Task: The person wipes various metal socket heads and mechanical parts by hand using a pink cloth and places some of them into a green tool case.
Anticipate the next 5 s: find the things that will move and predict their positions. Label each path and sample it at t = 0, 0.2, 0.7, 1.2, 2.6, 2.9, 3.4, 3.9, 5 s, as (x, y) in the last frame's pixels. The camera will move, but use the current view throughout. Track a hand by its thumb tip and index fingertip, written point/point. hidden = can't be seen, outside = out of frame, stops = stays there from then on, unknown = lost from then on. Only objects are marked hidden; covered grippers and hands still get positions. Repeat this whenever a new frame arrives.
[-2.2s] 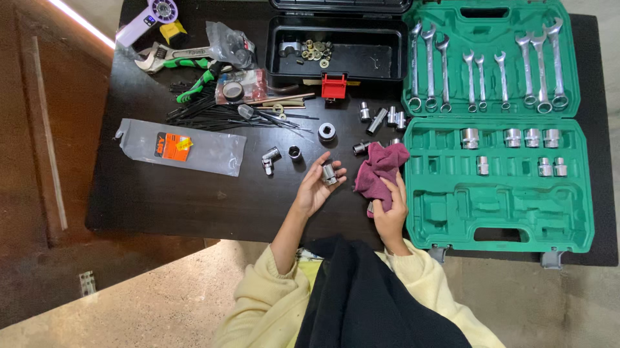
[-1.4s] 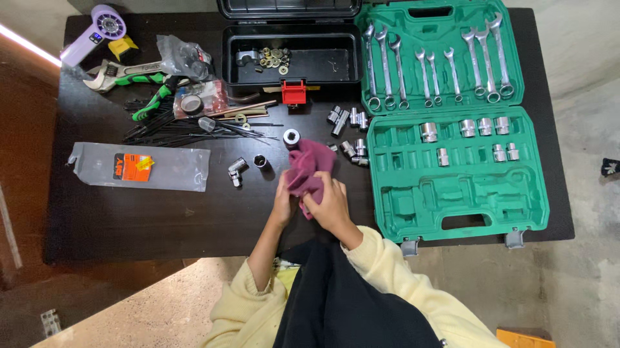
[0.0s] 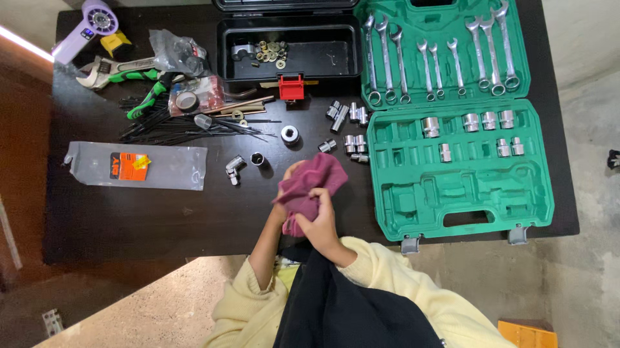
pink cloth: (311, 188) (306, 180) (296, 179) (300, 170) (307, 168) (308, 171) (307, 173) (322, 149) (308, 154)
left hand: (305, 177)/(303, 159) (306, 180)/(299, 155) (289, 171)/(305, 161) (280, 192)/(297, 156) (294, 170)/(300, 158) (295, 172)/(298, 157) (291, 167)/(294, 160) (298, 155)/(301, 150) (293, 145)/(302, 145)
right hand: (298, 211)/(313, 191) (291, 210)/(320, 170) (298, 209)/(295, 180) (301, 194)/(308, 152) (312, 189)/(313, 165) (311, 191)/(312, 173) (315, 193)/(314, 168) (329, 154)/(331, 140) (309, 175)/(312, 154)

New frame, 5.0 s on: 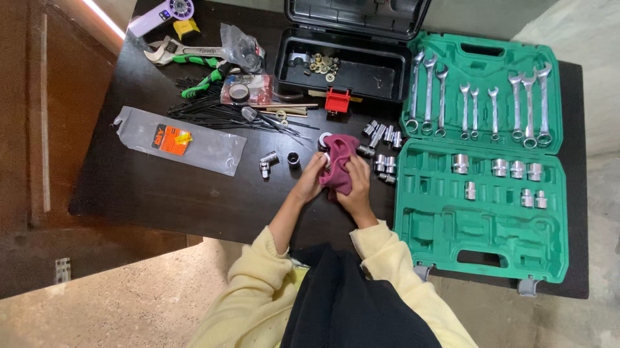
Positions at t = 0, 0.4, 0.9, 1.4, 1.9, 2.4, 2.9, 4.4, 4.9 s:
pink cloth: (338, 163) (331, 163) (333, 168) (330, 170) (328, 173) (340, 170) (342, 172) (344, 174) (350, 174)
left hand: (322, 153)/(330, 155) (318, 155)/(326, 148) (317, 155)/(333, 152) (310, 151)/(335, 151) (311, 155)/(334, 153) (323, 155)/(340, 155) (333, 161)/(342, 154) (336, 167)/(336, 154) (340, 169)/(336, 155)
right hand: (335, 183)/(342, 163) (329, 186)/(336, 161) (328, 188)/(334, 168) (323, 192)/(330, 173) (322, 194)/(328, 174) (337, 181)/(345, 164) (336, 178)/(349, 163) (343, 183)/(354, 165) (346, 180)/(356, 160)

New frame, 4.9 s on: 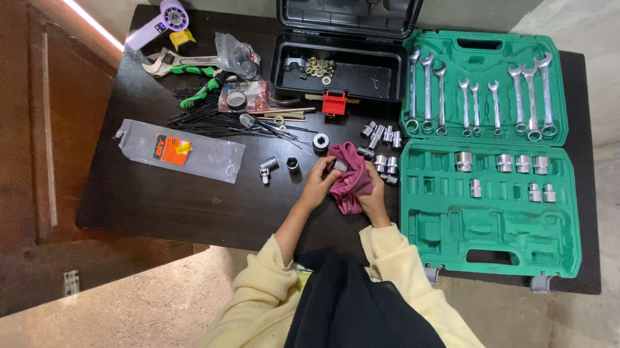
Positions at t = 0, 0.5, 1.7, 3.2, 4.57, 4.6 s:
pink cloth: (351, 177) (356, 176) (351, 177) (355, 237) (355, 262) (353, 264)
large chrome socket: (337, 167) (340, 166) (321, 182) (345, 209) (345, 220) (345, 222)
left hand: (341, 172)/(336, 158) (342, 178)/(340, 159) (335, 190)/(323, 171) (350, 212)/(343, 193) (353, 226)/(368, 208) (353, 229)/(369, 209)
right hand: (347, 182)/(356, 162) (351, 178)/(361, 159) (358, 180)/(363, 162) (345, 244)/(354, 222) (346, 242)/(343, 218) (345, 242)/(342, 219)

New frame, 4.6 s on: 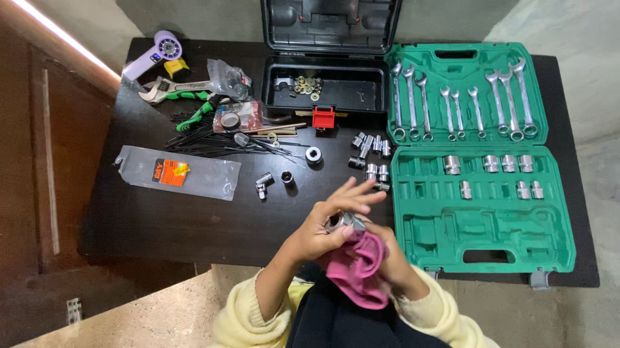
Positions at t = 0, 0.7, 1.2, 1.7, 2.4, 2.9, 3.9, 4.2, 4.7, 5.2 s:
pink cloth: (357, 268) (387, 217) (357, 219) (358, 226) (349, 241) (342, 228) (345, 229) (377, 228) (391, 224) (372, 228)
large chrome socket: (346, 224) (294, 206) (341, 216) (335, 214) (327, 226) (317, 230) (323, 228) (314, 227) (323, 224) (348, 240)
left hand: (354, 231)/(368, 211) (302, 212)/(293, 189) (340, 223)/(338, 198) (336, 235)/(333, 196) (327, 239)/(326, 211) (306, 222)/(323, 212) (335, 249)/(322, 229) (307, 245)/(298, 219) (331, 239)/(318, 215) (361, 257)/(358, 230)
right hand: (348, 247)/(343, 224) (383, 225)/(395, 193) (355, 228)/(355, 201) (360, 218)/(359, 204) (341, 250)/(341, 223) (335, 254)/(337, 233) (339, 253)/(347, 228) (382, 239)/(386, 221) (392, 231)/(398, 198) (367, 251)/(359, 201)

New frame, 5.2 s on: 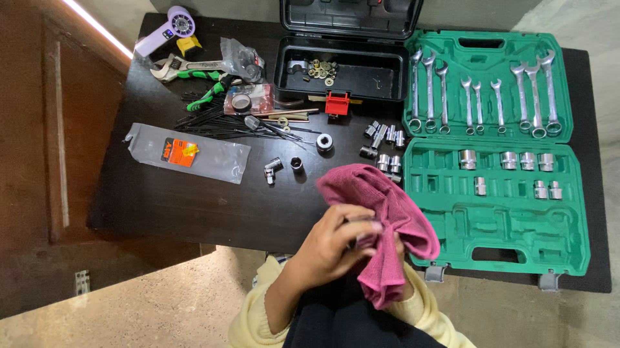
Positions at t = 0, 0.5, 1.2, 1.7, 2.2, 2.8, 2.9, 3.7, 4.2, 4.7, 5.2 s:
pink cloth: (384, 224) (383, 229) (384, 234) (362, 237) (373, 233) (358, 242) (357, 240) (361, 241) (364, 217) (359, 226) (363, 225)
large chrome socket: (358, 235) (356, 226) (327, 209) (335, 222) (344, 223) (323, 214) (330, 217) (349, 226) (353, 205) (339, 214) (338, 211)
left hand: (370, 253)/(370, 226) (369, 245)/(362, 203) (351, 216)/(323, 185) (350, 236)/(332, 188) (357, 243)/(329, 216) (342, 222)/(330, 199) (345, 227)/(332, 204) (341, 219)/(352, 204) (355, 226)/(344, 182) (337, 235)/(338, 183) (352, 223)/(340, 178)
right hand: (379, 248)/(371, 195) (384, 218)/(369, 194) (381, 221)/(365, 200) (368, 246)/(353, 197) (386, 244)/(355, 208) (352, 260)/(364, 222) (361, 243)/(362, 207) (353, 250)/(368, 216) (351, 227)/(371, 196) (356, 239)/(371, 197) (362, 232)/(359, 187)

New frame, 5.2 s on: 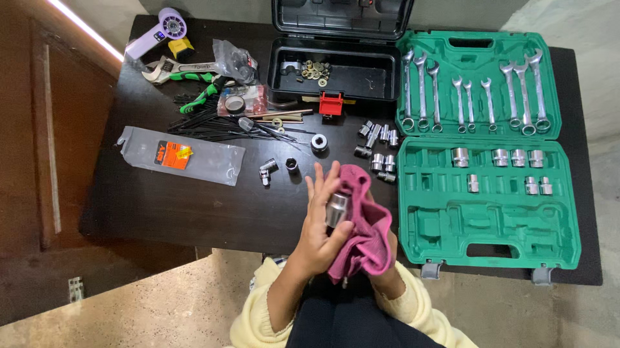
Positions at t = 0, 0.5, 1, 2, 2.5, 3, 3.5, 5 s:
pink cloth: (361, 224) (369, 233) (365, 237) (367, 231) (368, 235) (373, 233) (338, 234) (333, 254)
large chrome socket: (337, 210) (347, 219) (339, 222) (342, 215) (342, 220) (343, 219) hidden hidden
left hand: (350, 221)/(338, 178) (357, 230)/(335, 184) (343, 237)/(337, 185) (364, 230)/(348, 211) (357, 233)/(344, 213) (364, 231)/(340, 202) (303, 209)/(317, 196) (320, 218)/(351, 205)
right hand: (361, 231)/(356, 187) (383, 236)/(356, 192) (378, 249)/(356, 203) (381, 242)/(367, 198) (384, 244)/(360, 202) (387, 253)/(369, 212) (335, 264)/(335, 220) (330, 285)/(325, 268)

